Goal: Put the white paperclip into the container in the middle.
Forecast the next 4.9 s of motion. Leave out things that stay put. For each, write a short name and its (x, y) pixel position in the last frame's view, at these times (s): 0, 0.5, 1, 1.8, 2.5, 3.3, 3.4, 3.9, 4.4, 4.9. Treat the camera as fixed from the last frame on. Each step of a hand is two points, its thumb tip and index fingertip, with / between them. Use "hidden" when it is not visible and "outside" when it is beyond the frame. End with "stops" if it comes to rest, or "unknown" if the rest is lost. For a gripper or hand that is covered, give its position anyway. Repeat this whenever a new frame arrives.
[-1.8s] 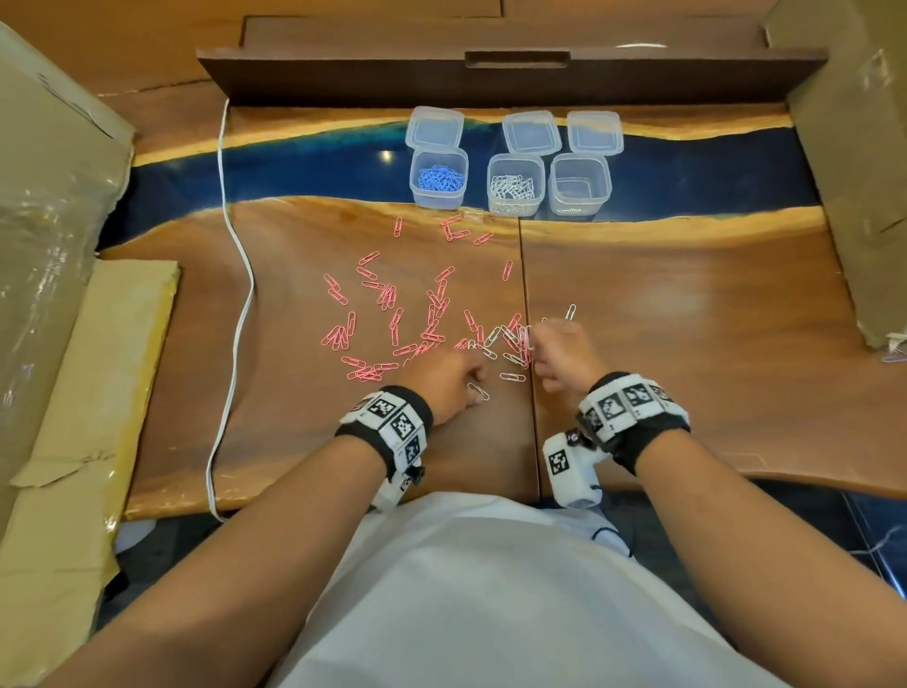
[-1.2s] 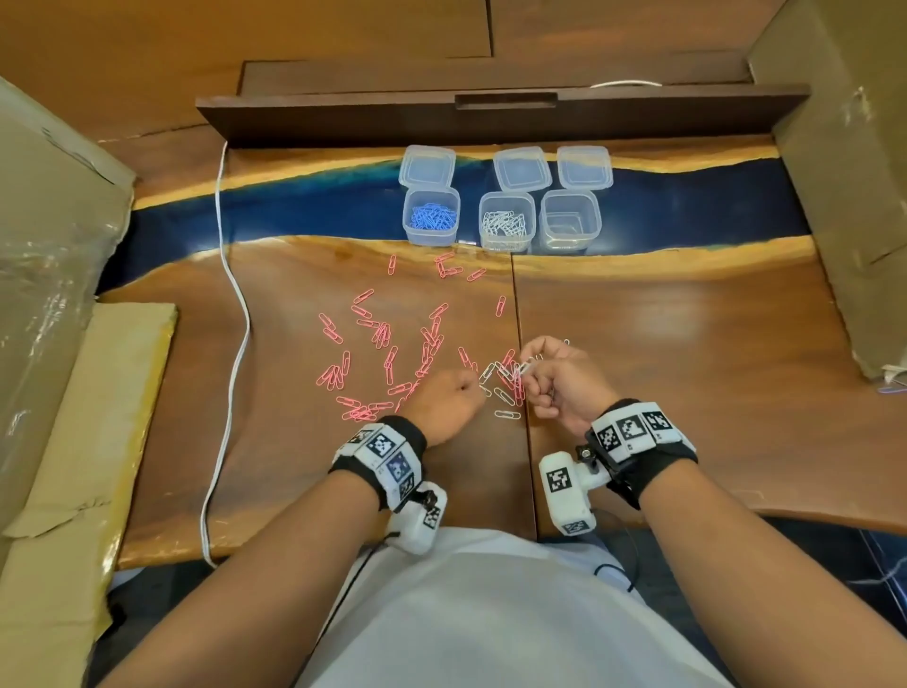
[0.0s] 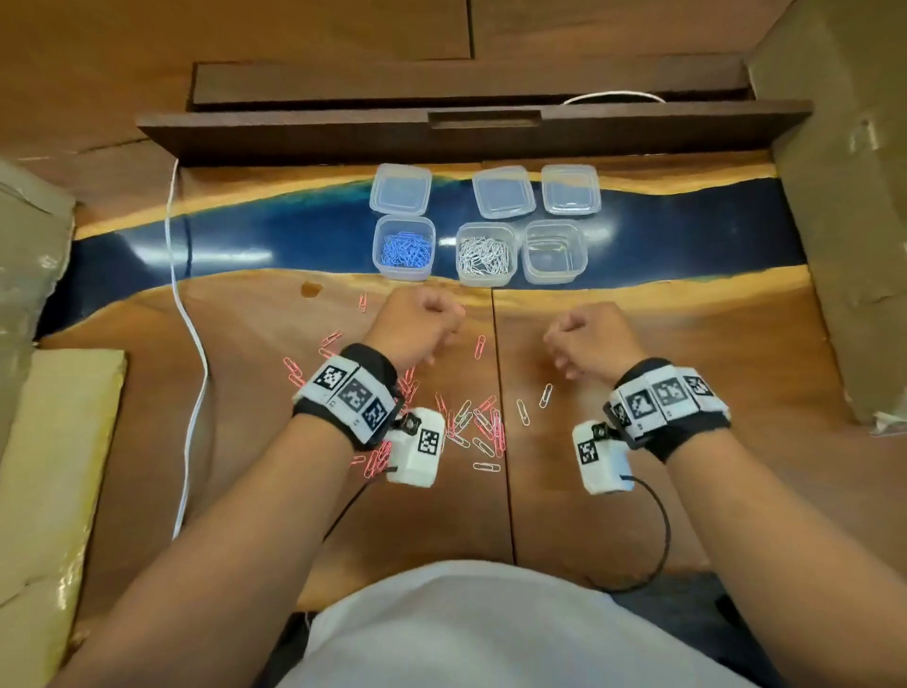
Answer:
bunch of white paperclips: hidden hidden hidden hidden hidden (421, 408) (413, 416) (414, 439) (415, 462) (417, 487)
left hand: (460, 311)/(463, 313) (463, 421)/(457, 414) (454, 413)/(452, 409) (455, 419)/(451, 419) (453, 417)/(450, 419) (433, 412)/(436, 412) (419, 426)/(434, 411) (455, 434)/(428, 460) (432, 453)/(430, 472) (425, 465)/(413, 460)
right hand: (547, 335)/(549, 342) (550, 402)/(541, 400) (554, 420)/(541, 423) (523, 422)/(521, 426) (502, 431)/(483, 415) (477, 425)/(487, 436) (473, 420)/(489, 440) (514, 467)/(512, 458) (488, 472)/(488, 479) (504, 464)/(509, 469)

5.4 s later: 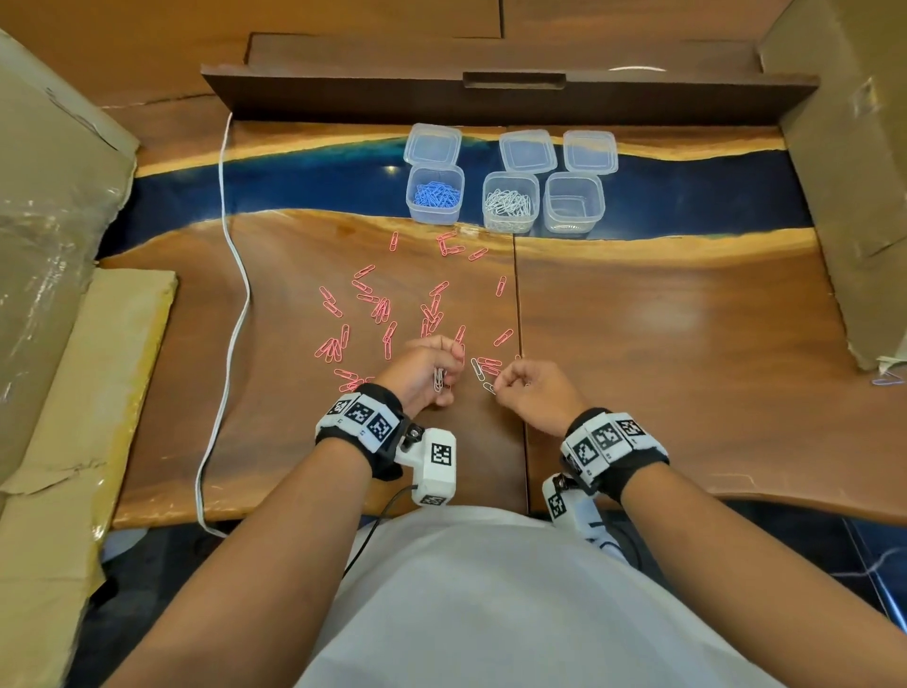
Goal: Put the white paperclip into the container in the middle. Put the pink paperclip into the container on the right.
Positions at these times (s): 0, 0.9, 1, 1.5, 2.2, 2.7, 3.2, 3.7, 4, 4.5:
bunch of white paperclips: (439, 377) (472, 365) (470, 362) (454, 295) hidden hidden hidden hidden hidden hidden
bunch of white paperclips: (534, 392) (535, 388) (538, 387) (530, 306) hidden hidden hidden hidden hidden hidden
pile of pink paperclips: (398, 318) (398, 318) (398, 318) (398, 318) (398, 318) (398, 318) (416, 342) (420, 352) (422, 358) (410, 340)
left hand: (456, 376)/(459, 360) (448, 370)/(459, 376) (453, 364)/(456, 370) (461, 286)/(469, 286) (499, 150)/(492, 172) (372, 269)/(376, 254) (364, 305)/(366, 278) (419, 269)/(406, 227) (420, 294)/(421, 258) (415, 344)/(381, 292)
right hand: (500, 391)/(497, 392) (525, 383)/(530, 374) (527, 384)/(535, 373) (518, 290)/(516, 287) (537, 140)/(533, 179) (518, 347)/(526, 342) (466, 318)/(471, 303) (415, 291)/(440, 237) (412, 314)/(425, 257) (405, 357)/(414, 296)

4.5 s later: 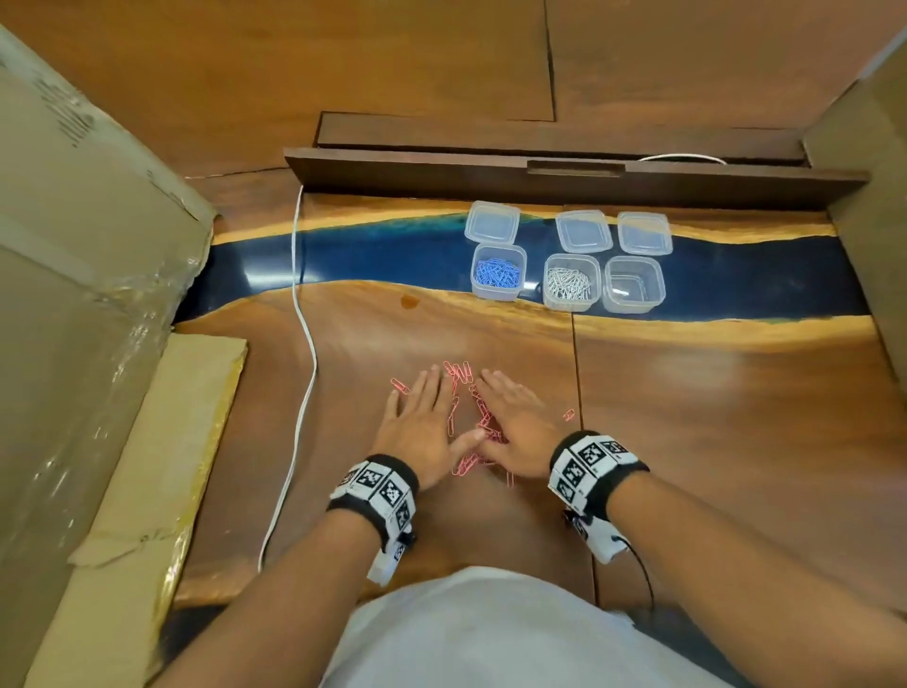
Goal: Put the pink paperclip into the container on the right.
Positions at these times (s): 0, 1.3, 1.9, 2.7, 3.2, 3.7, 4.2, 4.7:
bunch of pink paperclips: hidden hidden hidden hidden (442, 403) (543, 333) (640, 258) hidden
bunch of pink paperclips: hidden hidden hidden hidden (518, 390) (643, 272) hidden hidden
left hand: (484, 427)/(446, 369) (455, 444)/(424, 366) (460, 462)/(431, 380) (463, 413)/(465, 413) (454, 402)/(449, 392) (553, 325)/(558, 321) (647, 257)/(636, 256) (572, 296)/(577, 288)
right hand: (471, 438)/(478, 374) (485, 452)/(506, 378) (470, 463)/(478, 382) (480, 408)/(476, 408) (511, 403)/(513, 395) (642, 278)/(642, 278) (704, 278)/(698, 284) (657, 342)/(658, 344)

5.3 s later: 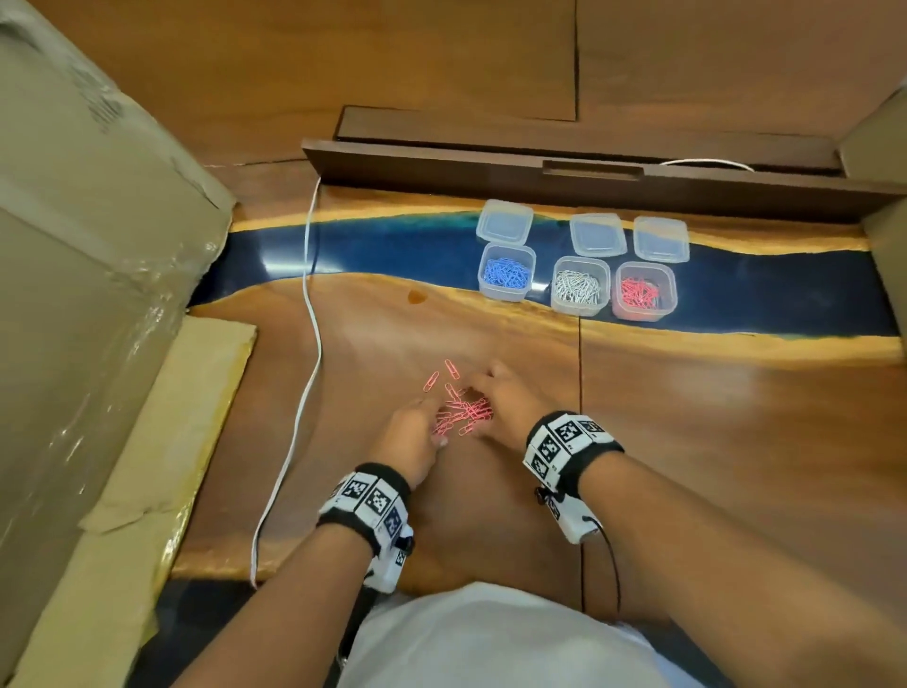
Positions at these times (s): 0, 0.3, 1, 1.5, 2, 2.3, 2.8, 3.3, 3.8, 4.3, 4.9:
small bunch of pink paperclips: hidden hidden (485, 414) (491, 409) (536, 348) hidden hidden hidden hidden hidden hidden
small bunch of pink paperclips: hidden hidden (527, 387) (558, 394) (661, 296) hidden hidden hidden hidden hidden hidden
left hand: (442, 442)/(445, 404) (462, 430)/(461, 393) (485, 420)/(475, 396) (487, 407)/(479, 412) (537, 359)/(530, 363) (642, 284)/(635, 288) (572, 292)/(582, 291) (435, 377)/(430, 367) (434, 379)/(425, 388) (427, 359)/(435, 362) (446, 369)/(447, 369)
right hand: (472, 434)/(464, 386) (468, 414)/(463, 407) (518, 399)/(519, 393) (546, 408)/(548, 401) (637, 308)/(646, 309) (664, 283)/(670, 286) (647, 381)/(649, 379) (502, 378)/(504, 372) (514, 389)/(500, 387) (486, 412)/(490, 411) (497, 413)/(503, 409)

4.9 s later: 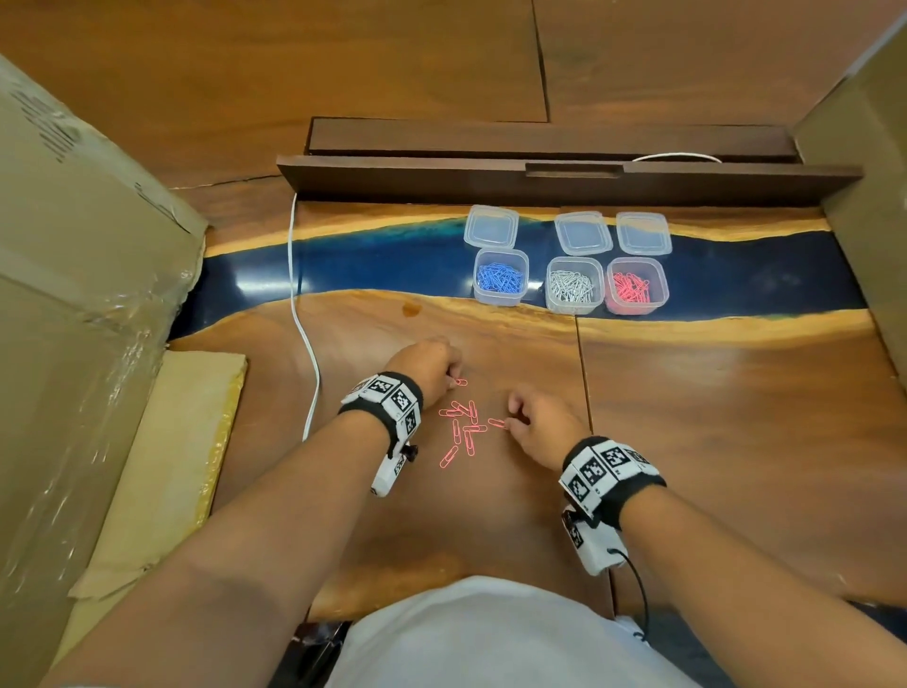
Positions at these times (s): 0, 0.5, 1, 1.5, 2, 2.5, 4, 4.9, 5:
handful of pink paperclips: (432, 378) (437, 372) (429, 396) (420, 423) (411, 452) hidden hidden hidden hidden
left hand: (451, 380)/(452, 381) (431, 377)/(444, 374) (429, 399)/(441, 401) (443, 413)/(435, 426) (421, 436)/(432, 438) (452, 457)/(445, 465) (433, 417)/(445, 410) (460, 434)/(456, 441) (463, 430)/(468, 432)
right hand: (508, 420)/(514, 416) (504, 424)/(506, 431) (512, 431)/(510, 427) (474, 414)/(481, 426) (474, 412)/(486, 431) (490, 434)/(491, 431) (470, 454)/(478, 464) (543, 477)/(535, 467) (555, 467)/(543, 459)

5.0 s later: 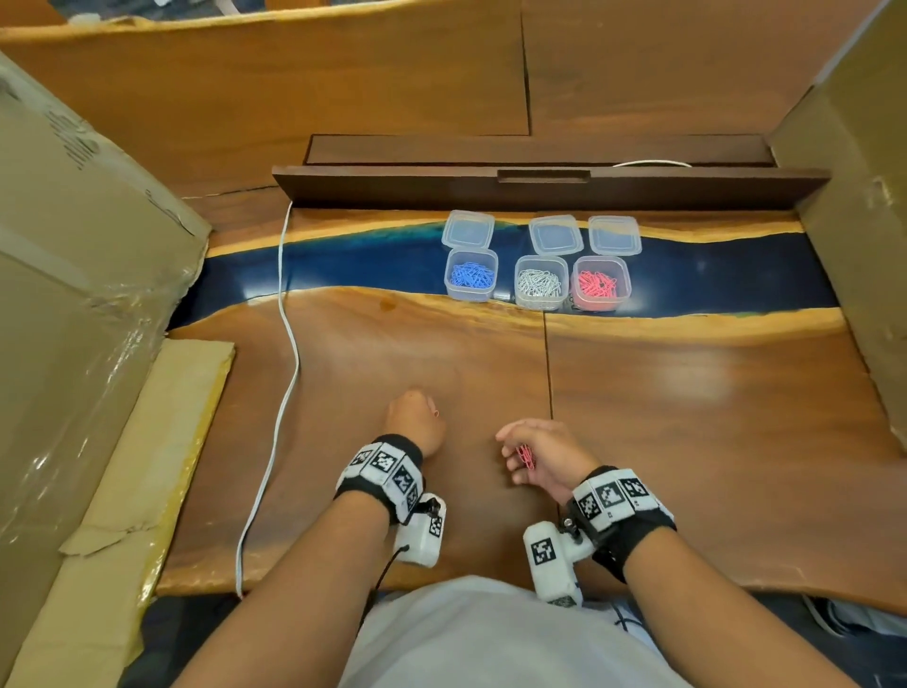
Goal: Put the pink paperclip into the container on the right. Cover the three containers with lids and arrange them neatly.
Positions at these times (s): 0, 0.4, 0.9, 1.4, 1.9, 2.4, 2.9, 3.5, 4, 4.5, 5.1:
clear plastic container for pink paperclips: (601, 282) (601, 282) (601, 282) (610, 282) (610, 336) (481, 414) (449, 423) (437, 420) (435, 423) (427, 427) (613, 307)
clear square plastic lid: (615, 236) (615, 236) (615, 236) (614, 234) (603, 246) (596, 334) (449, 417) (438, 416) (436, 418) (428, 421) (613, 302)
handful of pink paperclips: (524, 457) (605, 340) hidden hidden hidden hidden hidden hidden hidden hidden hidden
left hand: (428, 415)/(433, 417) (538, 346)/(546, 343) (607, 232)/(604, 256) (621, 267)/(606, 248) (599, 340)/(605, 304) (481, 436)/(482, 372) (428, 456)/(426, 387) (425, 458)/(419, 389) (427, 444)/(413, 377) (422, 432)/(412, 375) (503, 333)/(513, 286)
right hand: (509, 449)/(498, 441) (600, 306)/(588, 320) (635, 227)/(624, 256) (637, 234)/(635, 216) (607, 265)/(604, 216) (583, 348)/(604, 306) (451, 459)/(457, 380) (433, 457)/(441, 379) (427, 461)/(438, 372) (410, 447)/(429, 394) (588, 337)/(612, 278)

